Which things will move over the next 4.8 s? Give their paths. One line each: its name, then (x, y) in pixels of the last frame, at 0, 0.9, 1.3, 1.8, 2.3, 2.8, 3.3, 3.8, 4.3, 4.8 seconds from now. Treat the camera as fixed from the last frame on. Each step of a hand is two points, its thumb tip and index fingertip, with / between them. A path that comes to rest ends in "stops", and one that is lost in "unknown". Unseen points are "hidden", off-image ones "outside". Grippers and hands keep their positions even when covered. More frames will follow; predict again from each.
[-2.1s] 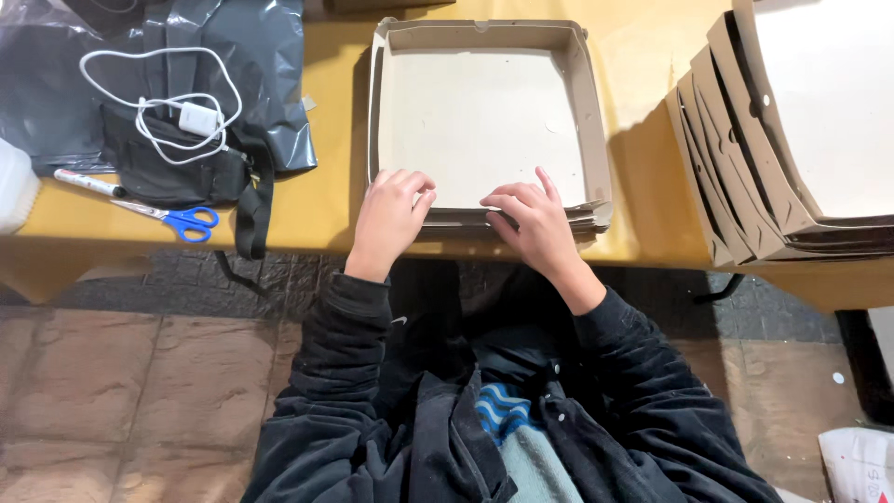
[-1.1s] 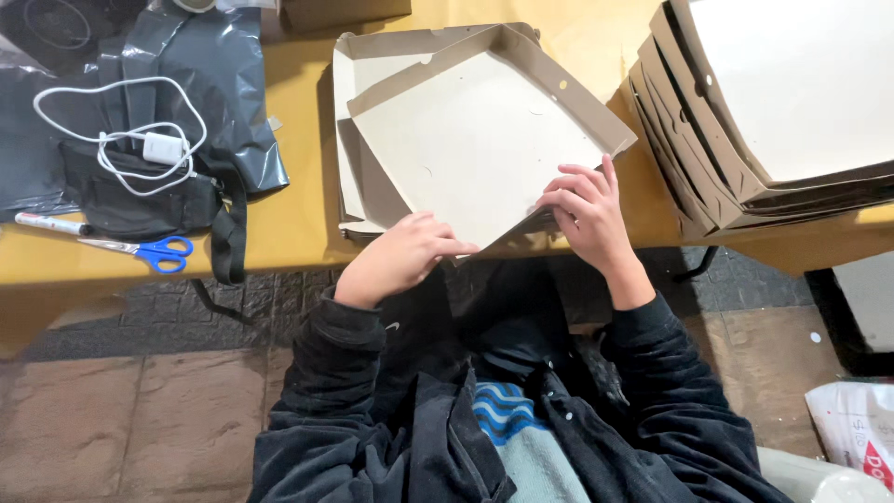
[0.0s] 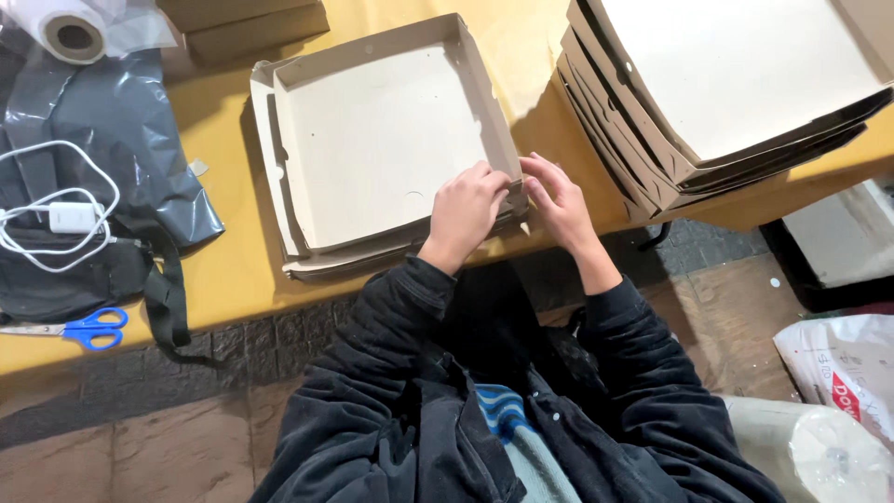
square cardboard pizza box tray: (387, 144) (378, 151) (381, 151) (379, 152) (387, 149) (398, 161) (383, 175) (372, 163) (379, 153) (379, 151)
left hand: (507, 194)/(507, 187) (497, 191)/(502, 179) (482, 197)/(482, 188) (419, 207)/(422, 203) (320, 230)/(331, 242) (361, 273)/(366, 274) (439, 291)/(444, 289) (492, 229)/(489, 218) (507, 192)/(505, 183) (499, 189)/(502, 179)
right hand: (528, 179)/(519, 161) (524, 183)/(519, 163) (532, 178)/(525, 161) (480, 215)/(476, 202) (477, 201)/(473, 202) (504, 187)/(499, 186) (505, 182)/(500, 153) (506, 192)/(499, 166) (512, 191)/(509, 174) (516, 192)/(512, 185)

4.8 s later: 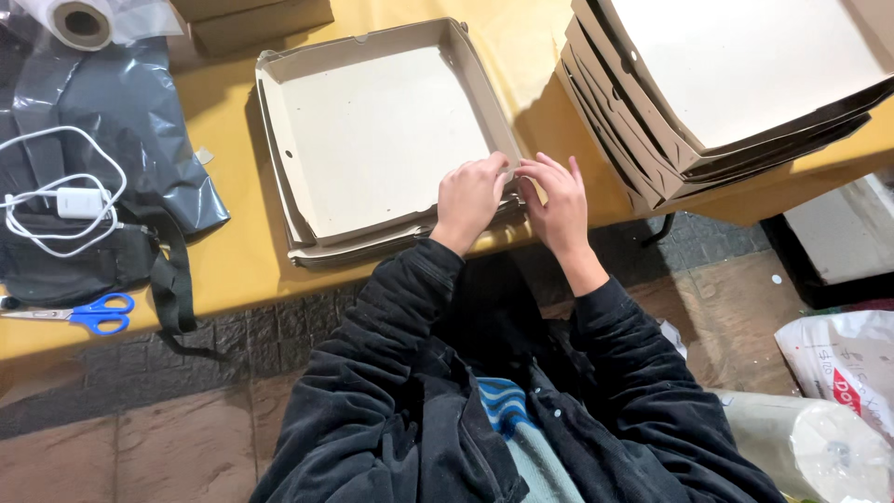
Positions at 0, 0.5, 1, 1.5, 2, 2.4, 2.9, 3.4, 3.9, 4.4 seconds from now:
square cardboard pizza box tray: (383, 138) (385, 138) (385, 137) (388, 136) (389, 151) (394, 165) (385, 137) (394, 135) (392, 132) (383, 136)
left hand: (502, 177)/(504, 167) (501, 180)/(496, 170) (326, 203)/(350, 201) (305, 225)/(320, 237) (357, 255)/(358, 263) (419, 276)/(417, 274) (480, 227)/(480, 221) (506, 192)/(507, 190) (496, 189)/(490, 184) (362, 213)/(341, 191)
right hand: (518, 180)/(515, 173) (526, 176)/(525, 173) (478, 198)/(477, 191) (476, 189)/(474, 187) (504, 173)/(498, 168) (512, 172)/(527, 150) (504, 182)/(500, 159) (512, 186)/(512, 155) (529, 172)/(518, 142) (501, 169)/(495, 149)

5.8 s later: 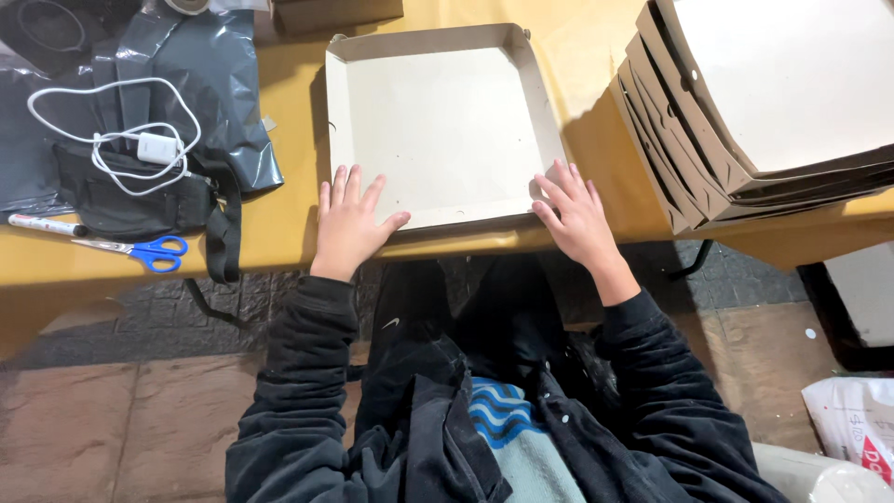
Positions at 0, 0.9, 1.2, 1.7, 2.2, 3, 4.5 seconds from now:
left hand: (407, 217)/(381, 180) (411, 112)/(383, 69) (414, 95)/(378, 57) (417, 93)/(381, 62) (417, 94)/(379, 62) (409, 171)/(386, 139) (510, 204)/(508, 152)
right hand: (531, 203)/(533, 179) (502, 83)/(502, 56) (485, 66)/(492, 43) (465, 71)/(481, 46) (464, 69)/(482, 47) (488, 151)/(489, 123) (537, 218)/(547, 176)

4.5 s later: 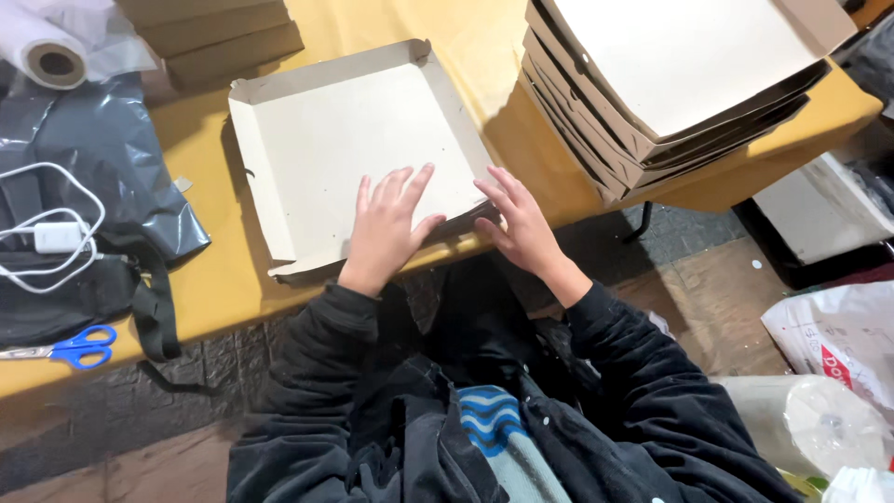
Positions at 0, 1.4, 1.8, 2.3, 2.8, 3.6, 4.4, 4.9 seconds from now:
square cardboard pizza box tray: (684, 35) (677, 6) (691, 1) (572, 14) (408, 61) (365, 148) (364, 157) (358, 156)
left hand: (445, 215)/(431, 165) (670, 109)/(657, 83) (658, 103)/(649, 80) (533, 164)/(516, 137) (376, 232)/(353, 218) (308, 254)/(292, 241) (428, 224)/(424, 202) (474, 196)/(478, 177)
right hand: (476, 222)/(475, 180) (621, 216)/(634, 192) (615, 216)/(629, 193) (584, 214)/(599, 184) (581, 153)/(606, 112) (496, 191)/(488, 181) (498, 189)/(487, 180) (494, 197)/(483, 189)

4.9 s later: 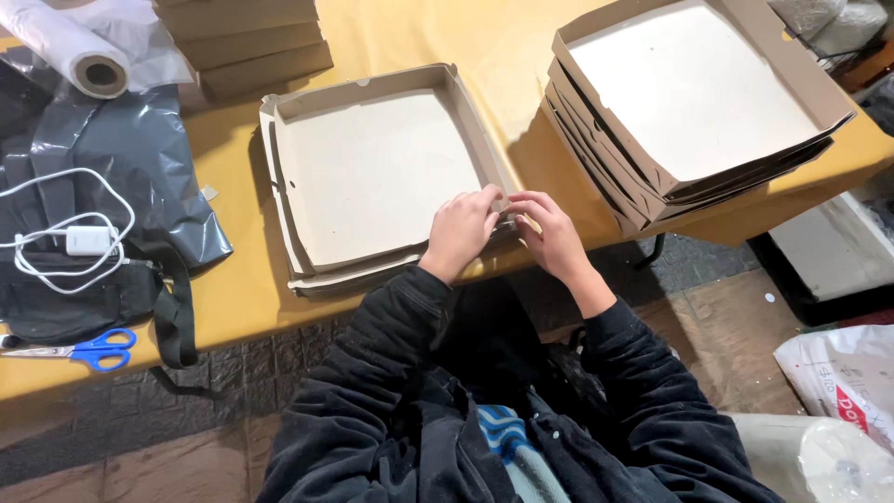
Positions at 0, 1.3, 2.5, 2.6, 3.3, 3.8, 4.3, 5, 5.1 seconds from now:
square cardboard pizza box tray: (381, 170) (387, 177) (379, 178) (384, 177) (383, 178) (383, 175) (381, 173) (400, 181) (414, 186)
left hand: (495, 215)/(500, 198) (434, 237)/(445, 235) (352, 244)/(364, 235) (377, 263)/(377, 240) (430, 252)/(431, 247) (495, 218)/(498, 209) (493, 208)/(496, 201) (515, 231)/(510, 228) (517, 249)/(515, 247)
right hand: (516, 218)/(505, 210) (529, 197)/(504, 189) (426, 244)/(423, 240) (418, 247)/(417, 243) (521, 202)/(519, 194) (504, 208)/(512, 195) (509, 207)/(508, 190) (530, 197)/(509, 172) (532, 193)/(512, 168)

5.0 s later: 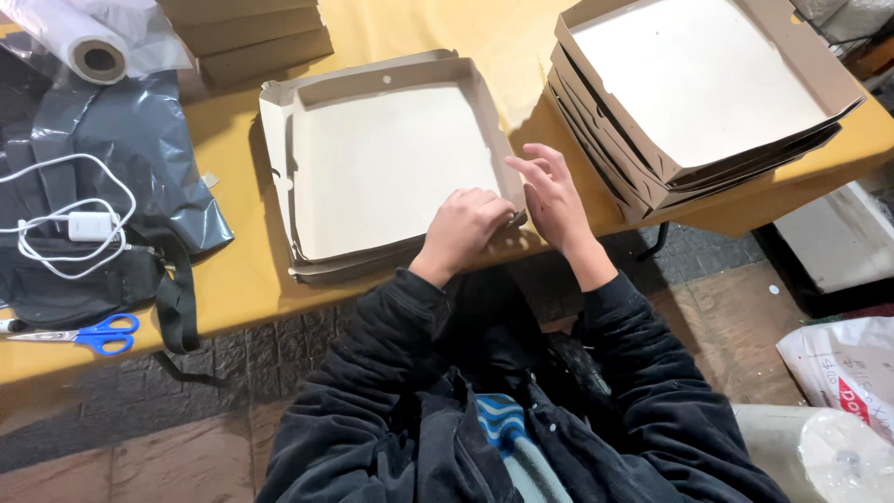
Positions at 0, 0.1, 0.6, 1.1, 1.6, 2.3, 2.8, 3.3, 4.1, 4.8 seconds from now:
square cardboard pizza box tray: (398, 168) (413, 173) (429, 175) (409, 160) (386, 163) (385, 166) (382, 165) (380, 163) (397, 162) (406, 162)
left hand: (514, 219)/(509, 216) (516, 237)/(514, 234) (487, 268)/(479, 259) (366, 254)/(367, 247) (382, 249)/(386, 241) (433, 241)/(432, 237) (492, 206)/(497, 194) (490, 198)/(495, 192) (509, 212)/(501, 209) (458, 264)/(450, 259)
right hand: (530, 184)/(508, 159) (531, 180)/(512, 155) (532, 196)/(538, 184) (477, 218)/(481, 212) (431, 228)/(432, 223) (513, 193)/(508, 183) (500, 199)/(506, 187) (499, 196)/(508, 183) (535, 182)/(515, 169) (520, 192)/(513, 191)

